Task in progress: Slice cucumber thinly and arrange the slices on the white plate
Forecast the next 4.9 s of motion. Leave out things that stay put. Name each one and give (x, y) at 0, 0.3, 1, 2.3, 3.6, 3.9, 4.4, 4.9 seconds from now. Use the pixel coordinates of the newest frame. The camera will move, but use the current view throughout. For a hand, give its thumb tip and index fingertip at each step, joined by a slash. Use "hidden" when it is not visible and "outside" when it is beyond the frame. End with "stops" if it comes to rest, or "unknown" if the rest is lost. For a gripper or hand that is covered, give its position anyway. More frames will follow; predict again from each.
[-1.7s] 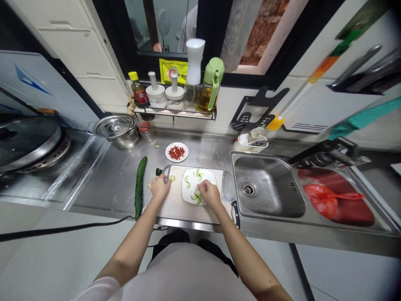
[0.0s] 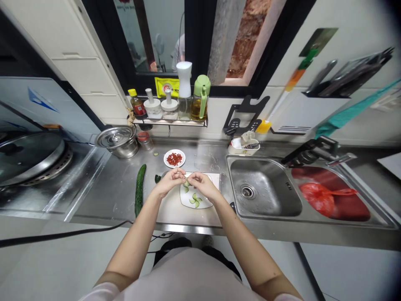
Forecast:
left hand: (187, 180)/(185, 174) (190, 180)/(187, 179) (188, 181)/(188, 181) (188, 178)/(188, 175) (183, 186)/(183, 186) stops

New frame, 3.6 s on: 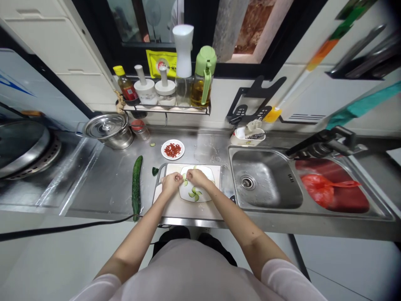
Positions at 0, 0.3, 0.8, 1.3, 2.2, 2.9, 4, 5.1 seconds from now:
left hand: (182, 180)/(182, 179) (181, 180)/(182, 180) (180, 180)/(182, 180) (180, 180)/(181, 178) (184, 178)/(181, 178) (174, 175)/(172, 174) (178, 189)/(178, 188) (176, 184)/(174, 185)
right hand: (189, 178)/(187, 178) (189, 177)/(187, 178) (188, 176)/(188, 177) (188, 176)/(189, 176) (190, 178)/(192, 177) (226, 176)/(225, 179) (213, 182)/(212, 185) (178, 146)/(177, 147)

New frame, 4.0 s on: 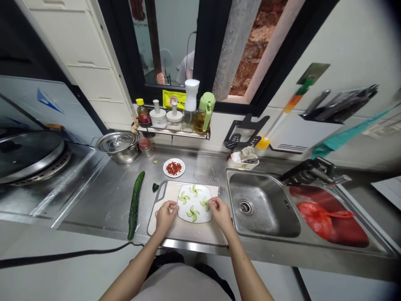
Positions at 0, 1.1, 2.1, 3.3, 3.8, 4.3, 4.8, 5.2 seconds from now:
left hand: (177, 206)/(176, 205) (175, 200)/(173, 202) (170, 201)/(169, 203) (188, 184)/(188, 187) (191, 185)/(191, 187) (190, 186)/(189, 186) (193, 189)/(191, 188) (193, 189)/(192, 189)
right hand: (210, 200)/(209, 203) (178, 164)/(177, 165) (178, 163)/(177, 163) (193, 185)/(191, 185) (197, 185)/(195, 187) (197, 187)/(197, 190) stops

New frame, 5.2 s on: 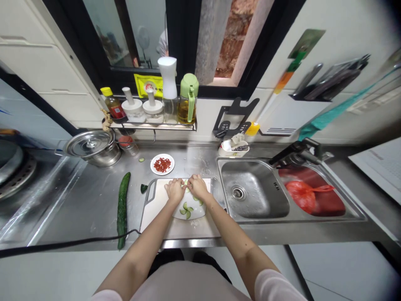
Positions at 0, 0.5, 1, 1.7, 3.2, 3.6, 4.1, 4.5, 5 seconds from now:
small red chili piece: hidden hidden hidden hidden hidden hidden (171, 158) (185, 172) (199, 197)
left hand: (185, 185)/(183, 185) (185, 184)/(183, 185) (185, 184)/(183, 184) (179, 181)/(178, 181) (163, 204)/(162, 204) (161, 204)/(160, 204) (167, 203)/(167, 202) (174, 201)/(173, 200) (189, 197)/(188, 197)
right hand: (188, 184)/(188, 185) (189, 183)/(189, 184) (189, 183)/(189, 184) (195, 179)/(193, 180) (165, 162)/(164, 161) (166, 161)/(165, 161) (171, 157)/(169, 159) (187, 171)/(187, 173) (203, 196)/(201, 198)

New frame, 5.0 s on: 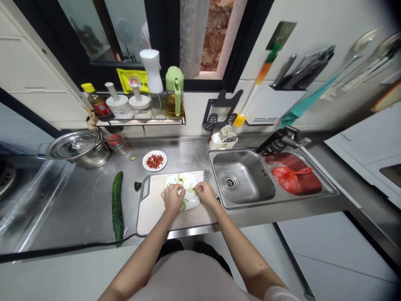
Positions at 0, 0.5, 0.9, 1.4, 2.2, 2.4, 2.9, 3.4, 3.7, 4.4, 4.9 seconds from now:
left hand: (183, 189)/(183, 189) (189, 187)/(187, 188) (191, 187)/(189, 188) (192, 188)/(190, 188) (192, 187)/(189, 188) (185, 183)/(184, 183) (164, 196)/(163, 195) (163, 199)/(163, 199) (162, 200)/(162, 199) (159, 197)/(158, 198) (159, 197)/(159, 198)
right hand: (197, 187)/(196, 189) (196, 188)/(195, 191) (195, 188)/(195, 190) (195, 188)/(195, 189) (197, 187)/(196, 187) (201, 185)/(199, 186) (206, 186)/(205, 188) (179, 174)/(178, 175) (168, 163)/(167, 164) (165, 161)/(163, 160) (163, 159)/(163, 160)

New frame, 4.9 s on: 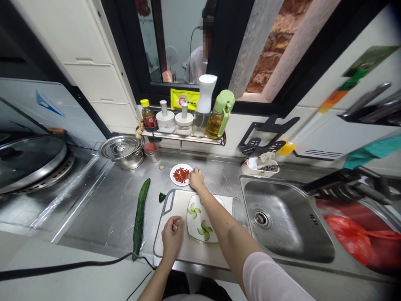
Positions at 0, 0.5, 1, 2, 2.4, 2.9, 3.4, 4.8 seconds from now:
small red chili piece: hidden (189, 177) (198, 191) (208, 230) (205, 231) stops
left hand: (182, 219)/(181, 219) (182, 219)/(181, 219) (188, 207)/(187, 205) (194, 227)/(194, 225) (200, 228)/(198, 226) stops
right hand: (190, 175)/(189, 176) (191, 175)/(189, 176) (200, 190)/(198, 192) (211, 230)/(209, 232) (207, 230)/(206, 232) stops

